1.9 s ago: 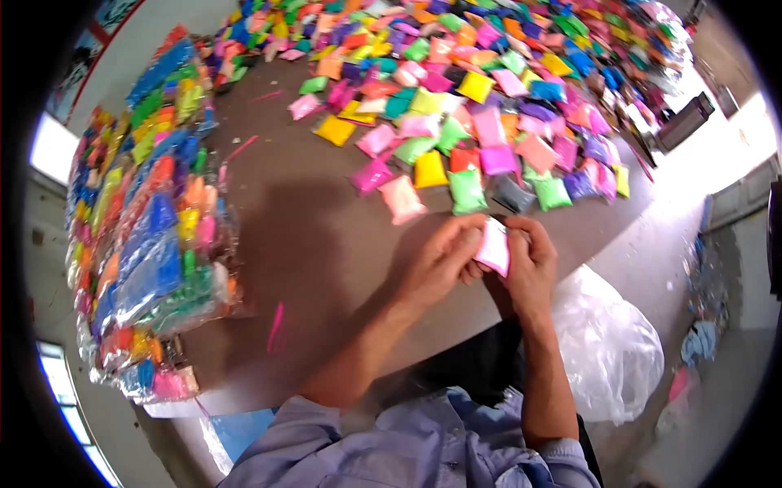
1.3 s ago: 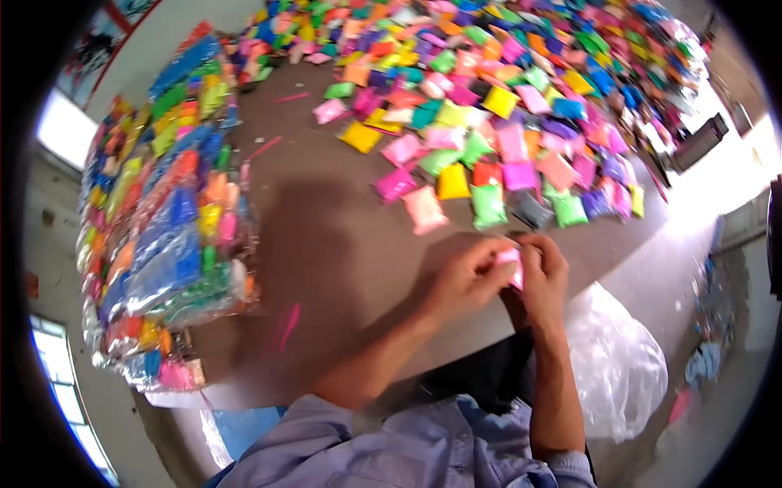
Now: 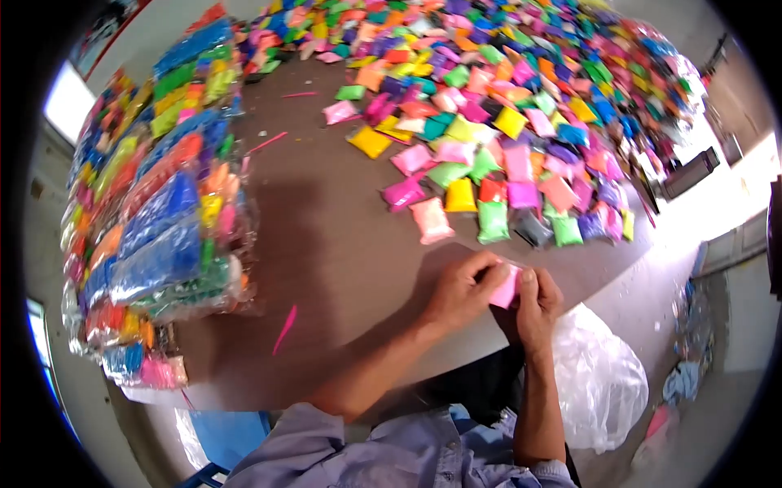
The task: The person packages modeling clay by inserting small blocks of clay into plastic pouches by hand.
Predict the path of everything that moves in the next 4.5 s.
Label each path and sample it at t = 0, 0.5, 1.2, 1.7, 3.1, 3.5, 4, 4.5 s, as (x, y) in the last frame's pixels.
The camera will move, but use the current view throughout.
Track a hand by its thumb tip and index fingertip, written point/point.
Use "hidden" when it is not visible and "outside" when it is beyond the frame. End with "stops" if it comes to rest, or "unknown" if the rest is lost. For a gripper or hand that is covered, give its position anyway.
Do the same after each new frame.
light pink clay pouch: (505, 285) (506, 284) (515, 274) (520, 269) (508, 292) (509, 291) (508, 291) (512, 284)
left hand: (507, 267)/(502, 270) (506, 269)/(505, 271) (509, 274)/(505, 270) (514, 277)/(512, 270) (511, 272)/(507, 277) (508, 272)/(504, 277) (509, 268)/(504, 277) (518, 281)/(511, 285)

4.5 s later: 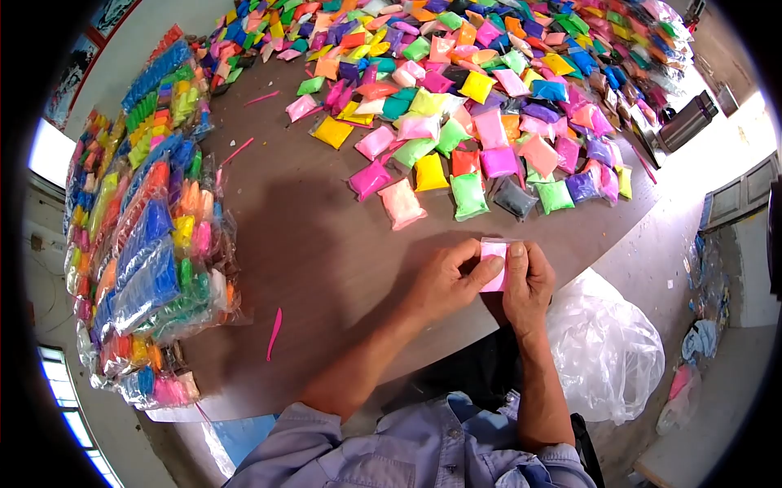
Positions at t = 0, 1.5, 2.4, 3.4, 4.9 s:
light pink clay pouch: (494, 264) (501, 250) (487, 277) (490, 281) (497, 254)
left hand: (498, 259)/(493, 264) (492, 259)/(476, 265) (486, 250)/(481, 260) (490, 257)/(487, 267) (485, 257)/(484, 266)

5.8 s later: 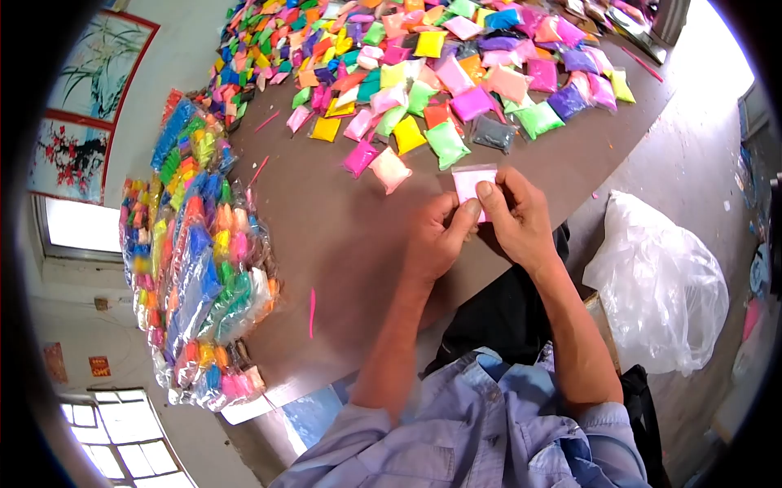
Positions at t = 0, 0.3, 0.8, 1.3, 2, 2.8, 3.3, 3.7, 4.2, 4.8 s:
light pink clay pouch: (474, 190) (480, 197) (431, 259) (468, 218) (466, 220) (448, 244) stops
pink plastic clay knife: (312, 312) (312, 312) (312, 312) (315, 307) (422, 274) (414, 268) (418, 235) (436, 223) (422, 232) (400, 235)
left hand: (474, 202)/(476, 210) (475, 210)/(475, 211) (386, 267)/(385, 261) (312, 316)/(309, 319) (413, 289)/(414, 277) (404, 283)/(404, 279) (411, 245)/(406, 245) (425, 232)/(423, 231) (412, 244)/(410, 245) (392, 244)/(389, 243)
right hand: (485, 185)/(491, 195) (482, 189)/(489, 201) (420, 255)/(433, 253) (460, 212)/(467, 207) (466, 214)/(472, 206) (453, 243)/(454, 224) (454, 267)/(454, 250) (455, 265)/(457, 252) (456, 263)/(457, 252) (454, 271)/(457, 252)

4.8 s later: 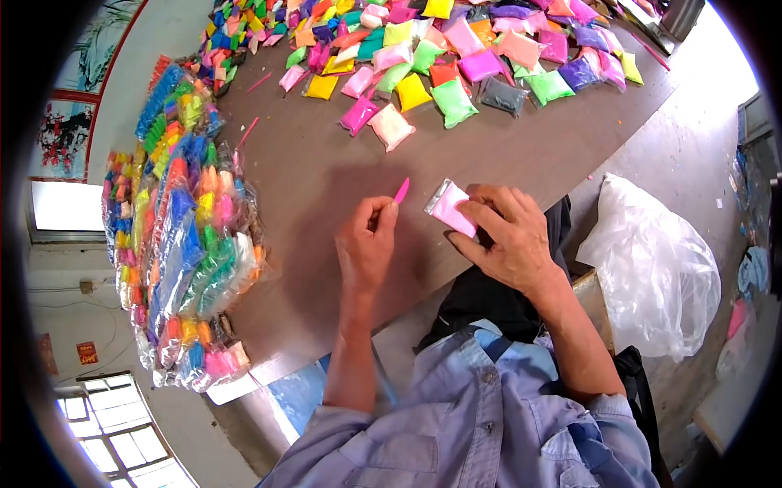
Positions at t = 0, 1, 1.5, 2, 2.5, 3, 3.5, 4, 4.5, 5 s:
light pink clay pouch: (452, 209) (524, 161) (533, 163) (461, 222) stops
pink plastic clay knife: (400, 195) (478, 233) (475, 238) (465, 223) (469, 213) (420, 208) stops
left hand: (392, 204)/(388, 204) (462, 247)/(465, 241) (461, 249)/(459, 240) (451, 240)/(449, 233) (453, 222)/(452, 218) (406, 220)/(404, 216) stops
right hand: (461, 233)/(467, 211) (538, 178)/(545, 166) (551, 180)/(555, 170) (473, 245)/(478, 229) (480, 243)/(485, 232) (606, 207)/(609, 192) (556, 244)/(557, 258) (511, 252)/(540, 234) (630, 230)/(621, 234) (594, 216)/(593, 203)

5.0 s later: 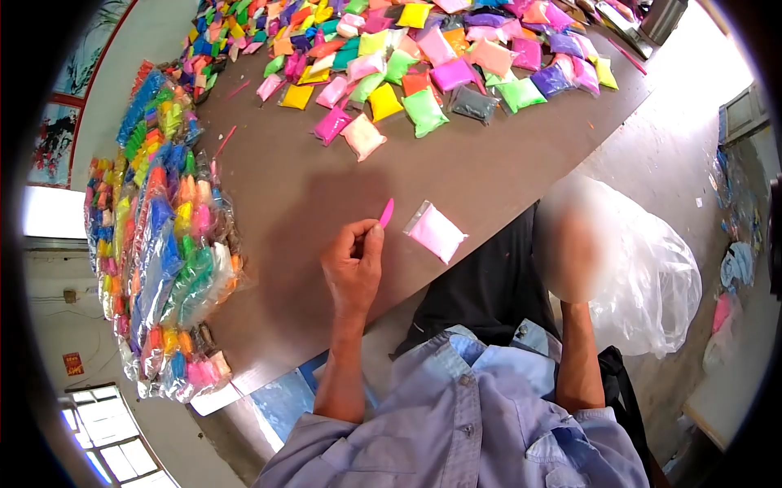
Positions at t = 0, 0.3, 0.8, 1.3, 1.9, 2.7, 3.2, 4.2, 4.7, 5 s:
light pink clay pouch: (435, 232) (435, 232) (436, 228) (434, 227) (437, 229) (438, 229) (434, 224) (313, 219) stops
pink plastic clay knife: (385, 216) (385, 218) (416, 224) (410, 210) (404, 227) (413, 204) (411, 219) (273, 175) stops
left hand: (377, 228)/(376, 226) (374, 230)/(372, 228) (406, 234)/(403, 230) (403, 225)/(399, 221) (394, 241)/(389, 239) (402, 219)/(400, 214) (401, 234)/(398, 229) (268, 184)/(269, 185) stops
right hand: (567, 220)/(566, 207) (548, 212)/(567, 185) (445, 256)/(442, 247) (449, 256)/(445, 247) (451, 252)/(448, 245) (450, 254)/(445, 247) (445, 254)/(432, 243) (323, 233)/(310, 226) (318, 126)/(309, 118) (273, 100)/(268, 93)

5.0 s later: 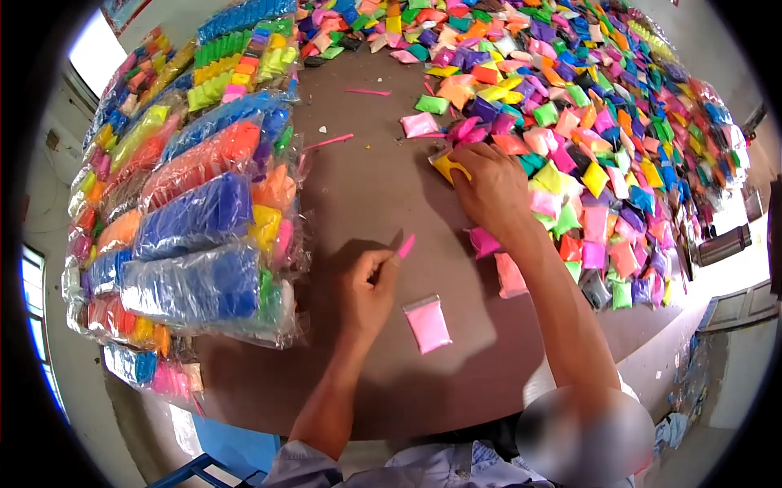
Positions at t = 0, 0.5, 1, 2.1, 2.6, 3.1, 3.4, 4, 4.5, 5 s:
pink plastic clay knife: (404, 249) (405, 244) (401, 245) (429, 283) (593, 393) (592, 373) (596, 368) (600, 378) (599, 385) (602, 364)
light pink clay pouch: (419, 126) (414, 125) (487, 162) (577, 349) (585, 372) (577, 377) (577, 378) (576, 381) (579, 380) (587, 381)
left hand: (395, 259)/(393, 259) (394, 254)/(391, 255) (391, 255)/(390, 255) (421, 292)/(413, 290) (585, 396)/(584, 394) (579, 378)/(579, 375) (589, 370)/(589, 367) (594, 379)/(590, 377) (592, 384)/(593, 381) (595, 368)/(594, 366)
right hand: (460, 172)/(456, 158) (406, 130)/(416, 120) (516, 156)/(500, 164) (598, 353)/(587, 351) (601, 386)/(594, 381) (592, 389)/(585, 387) (591, 389)/(584, 386) (589, 390)/(582, 388) (588, 390)/(587, 386) (593, 398)/(597, 395)

